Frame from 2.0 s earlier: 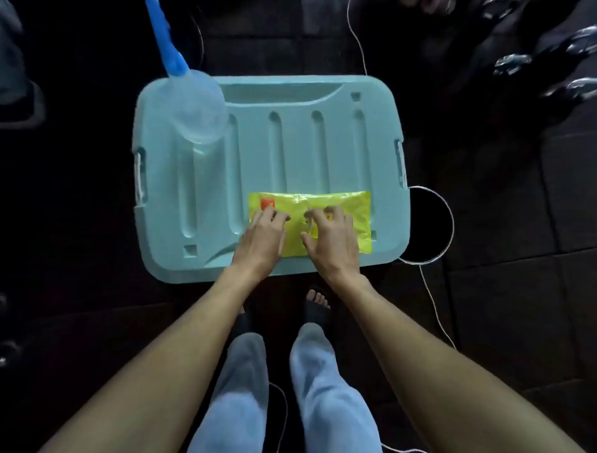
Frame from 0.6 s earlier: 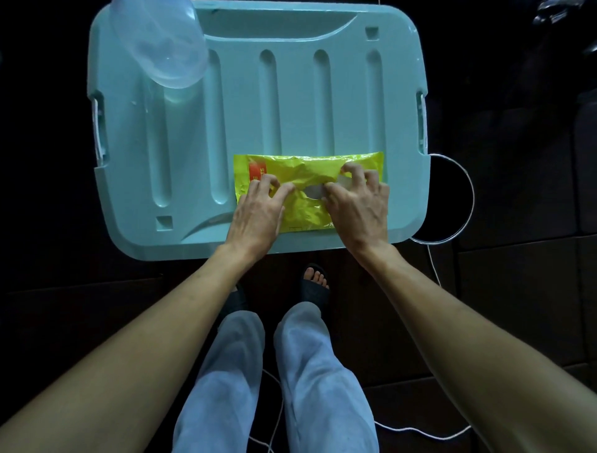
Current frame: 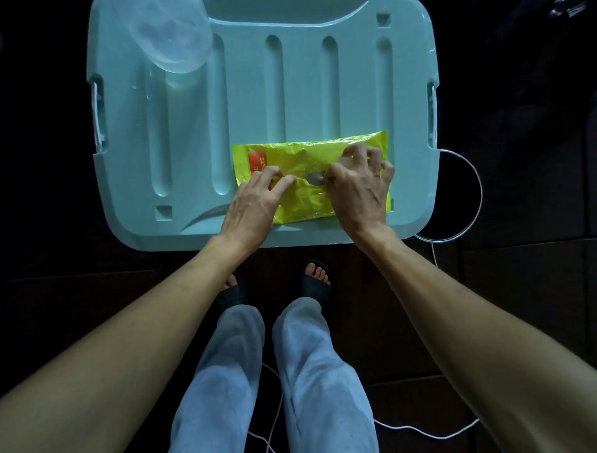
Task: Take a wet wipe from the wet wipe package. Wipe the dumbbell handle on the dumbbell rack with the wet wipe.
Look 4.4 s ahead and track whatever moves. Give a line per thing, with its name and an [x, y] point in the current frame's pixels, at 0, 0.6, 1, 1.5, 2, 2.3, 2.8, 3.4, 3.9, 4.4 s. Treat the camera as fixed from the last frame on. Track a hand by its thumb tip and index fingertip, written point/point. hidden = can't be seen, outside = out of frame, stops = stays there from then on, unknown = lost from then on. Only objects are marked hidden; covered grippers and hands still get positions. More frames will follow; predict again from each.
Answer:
yellow wet wipe package: [311, 179] [313, 169] [312, 171] [314, 172] [314, 173] [314, 174] [312, 174] [222, 179] [222, 179] hidden
white wet wipe: hidden [317, 170] [320, 175] [284, 163] [272, 163] [272, 162] [268, 171] [153, 224] hidden hidden
left hand: [266, 202]/[288, 175] [316, 174]/[317, 162] [323, 182]/[321, 174] [270, 182]/[265, 142] [265, 200]/[261, 165] [261, 196]/[260, 167] [263, 195]/[248, 170] [142, 229]/[131, 233] unknown
right hand: [324, 178]/[336, 186] [317, 175]/[324, 173] [327, 171]/[331, 174] [321, 177]/[355, 142] [284, 209]/[301, 170] [285, 207]/[304, 167] [285, 204]/[298, 171] [170, 228]/[179, 191] unknown

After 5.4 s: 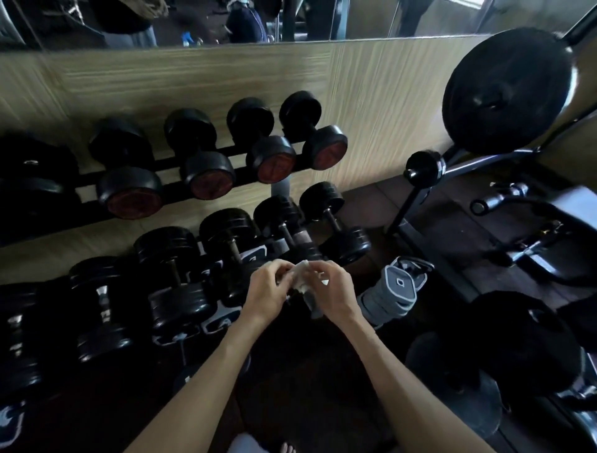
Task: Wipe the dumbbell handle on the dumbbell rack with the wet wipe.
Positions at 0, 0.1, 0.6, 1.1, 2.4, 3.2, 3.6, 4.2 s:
white wet wipe: [299, 275] [303, 260] [301, 201] [325, 173] [332, 111] [316, 120] [313, 115] [316, 121]
left hand: [299, 270]/[298, 271] [301, 254]/[300, 257] [300, 193]/[299, 195] [320, 167]/[322, 166] [308, 122]/[304, 115] [315, 123]/[310, 122] [316, 122]/[313, 116] [317, 120]/[314, 118]
right hand: [310, 270]/[304, 272] [309, 256]/[306, 257] [309, 202]/[302, 197] [329, 176]/[324, 170] [333, 110]/[329, 110] [318, 120]/[318, 126] [314, 117]/[314, 121] [318, 121]/[316, 126]

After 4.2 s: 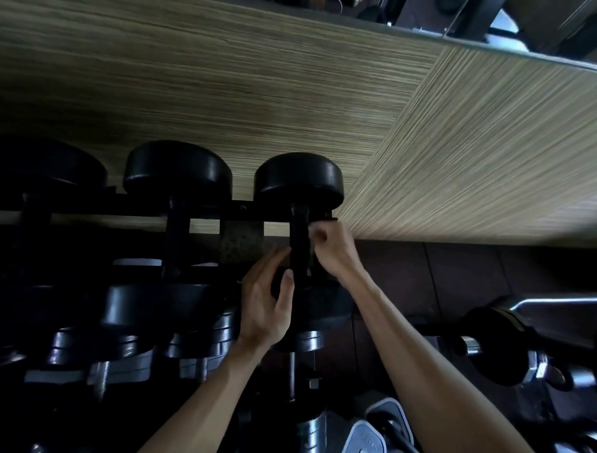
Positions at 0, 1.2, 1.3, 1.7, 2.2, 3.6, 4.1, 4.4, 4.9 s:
white wet wipe: [312, 232] [308, 217] [308, 214] [313, 215] [314, 222] [310, 212] [307, 221] [305, 241] [310, 251]
right hand: [316, 233]/[305, 244] [309, 215]/[303, 218] [308, 213]/[306, 215] [313, 212]/[310, 210] [312, 223]/[303, 225] [312, 210]/[305, 225] [307, 216]/[303, 219] [305, 238]/[302, 241] [310, 245]/[311, 248]

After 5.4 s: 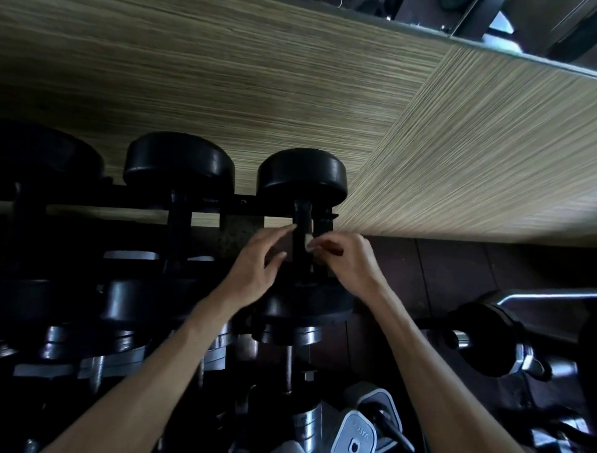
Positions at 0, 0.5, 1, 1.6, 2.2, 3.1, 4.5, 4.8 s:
white wet wipe: [310, 243] [277, 221] [288, 232] [295, 207] [300, 230] [302, 212] [305, 221] [308, 219]
left hand: [288, 256]/[292, 226] [277, 221]/[274, 219] [291, 226]/[300, 232] [296, 207]/[301, 209] [302, 235]/[308, 238] [299, 215]/[306, 219] [291, 236]/[311, 221] [307, 229]/[312, 217]
right hand: [314, 250]/[309, 247] [320, 244]/[314, 246] [325, 247]/[316, 250] [327, 248]/[318, 252] [327, 248]/[319, 252] [328, 248]/[319, 252] [333, 246]/[324, 252] [333, 246]/[324, 252]

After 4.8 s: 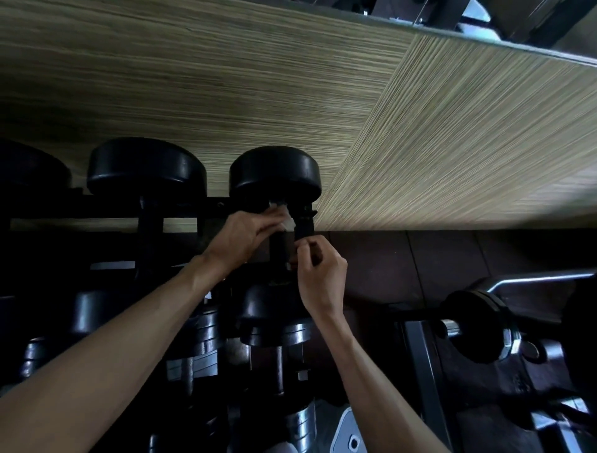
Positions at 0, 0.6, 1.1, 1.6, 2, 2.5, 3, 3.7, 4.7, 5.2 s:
white wet wipe: [281, 218] [285, 227] [286, 250] [283, 255] [282, 257] [219, 267] [160, 222] [157, 244] [151, 209] [138, 223]
left hand: [280, 227]/[285, 215] [279, 243]/[288, 228] [279, 271]/[293, 251] [270, 270]/[288, 256] [279, 270]/[286, 256] [213, 267]/[215, 259] [81, 268]/[109, 260] [87, 271]/[117, 268] stops
right hand: [306, 243]/[296, 249] [305, 242]/[296, 249] [306, 243]/[297, 250] [308, 243]/[299, 250] [309, 244]/[301, 253] [220, 267]/[228, 264] [172, 221]/[166, 240] [170, 252]/[161, 267] [162, 209]/[154, 223] [138, 225]/[137, 228]

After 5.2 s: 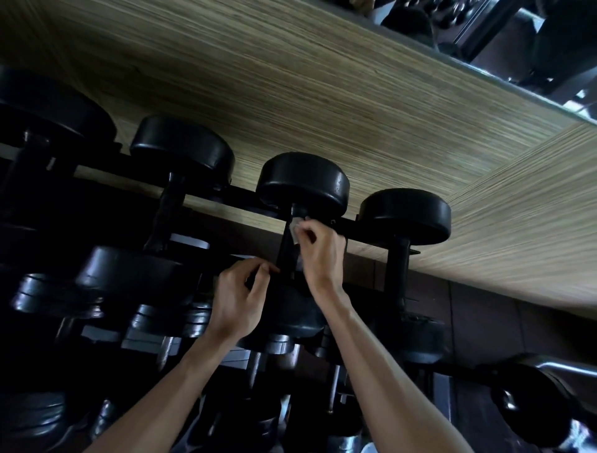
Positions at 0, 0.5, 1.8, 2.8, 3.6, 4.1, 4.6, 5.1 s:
white wet wipe: [297, 229] [309, 216] [292, 236] [292, 238] [291, 224] [285, 227] [284, 243] [277, 265]
left hand: [263, 264]/[279, 269] [263, 263]/[278, 269] [263, 263]/[278, 269] [249, 270]/[268, 278] stops
right hand: [297, 230]/[294, 232] [308, 221]/[308, 223] [294, 247]/[285, 234] [295, 238]/[291, 228] [295, 230]/[290, 218] [290, 230]/[288, 221] [286, 244]/[280, 236] [277, 261]/[272, 261]

